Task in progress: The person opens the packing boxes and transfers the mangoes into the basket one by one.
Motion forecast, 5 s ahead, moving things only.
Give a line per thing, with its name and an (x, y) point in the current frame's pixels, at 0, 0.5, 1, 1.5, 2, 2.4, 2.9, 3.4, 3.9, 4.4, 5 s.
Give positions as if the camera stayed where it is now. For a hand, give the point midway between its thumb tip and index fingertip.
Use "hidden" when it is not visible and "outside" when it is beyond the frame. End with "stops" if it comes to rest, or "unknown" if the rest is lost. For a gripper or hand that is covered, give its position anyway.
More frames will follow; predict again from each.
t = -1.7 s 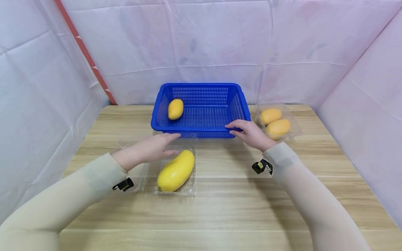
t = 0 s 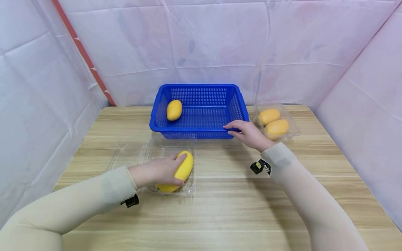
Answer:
large long yellow mango: (176, 172) (175, 172) (174, 170) (173, 167) (172, 165) (172, 163) (172, 162) (173, 159) (173, 157) (172, 153) (171, 146)
left hand: (191, 170) (191, 170) (189, 167) (187, 164) (187, 162) (186, 160) (187, 159) (187, 156) (187, 154) (187, 150) (185, 142)

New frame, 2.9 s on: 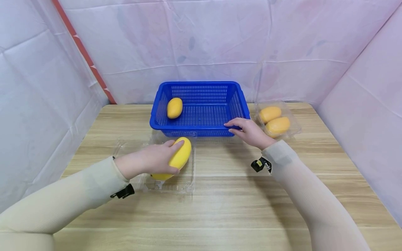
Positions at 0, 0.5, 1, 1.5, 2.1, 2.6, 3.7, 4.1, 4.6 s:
large long yellow mango: (173, 160) (173, 158) (173, 155) (172, 151) (171, 144) (170, 139) (170, 132) (169, 130) (169, 127)
left hand: (188, 157) (188, 154) (187, 152) (188, 148) (185, 140) (184, 134) (183, 126) (182, 124) (181, 119)

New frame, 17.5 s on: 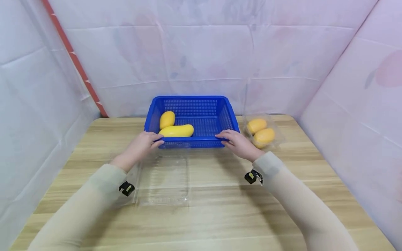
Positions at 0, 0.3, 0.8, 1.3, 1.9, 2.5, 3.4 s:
clear plastic box with two orange mangoes: (262, 132) (262, 132) (260, 132) (260, 135) (261, 138) (260, 145) (258, 158)
right hand: (226, 139) (247, 130) (265, 131) unknown

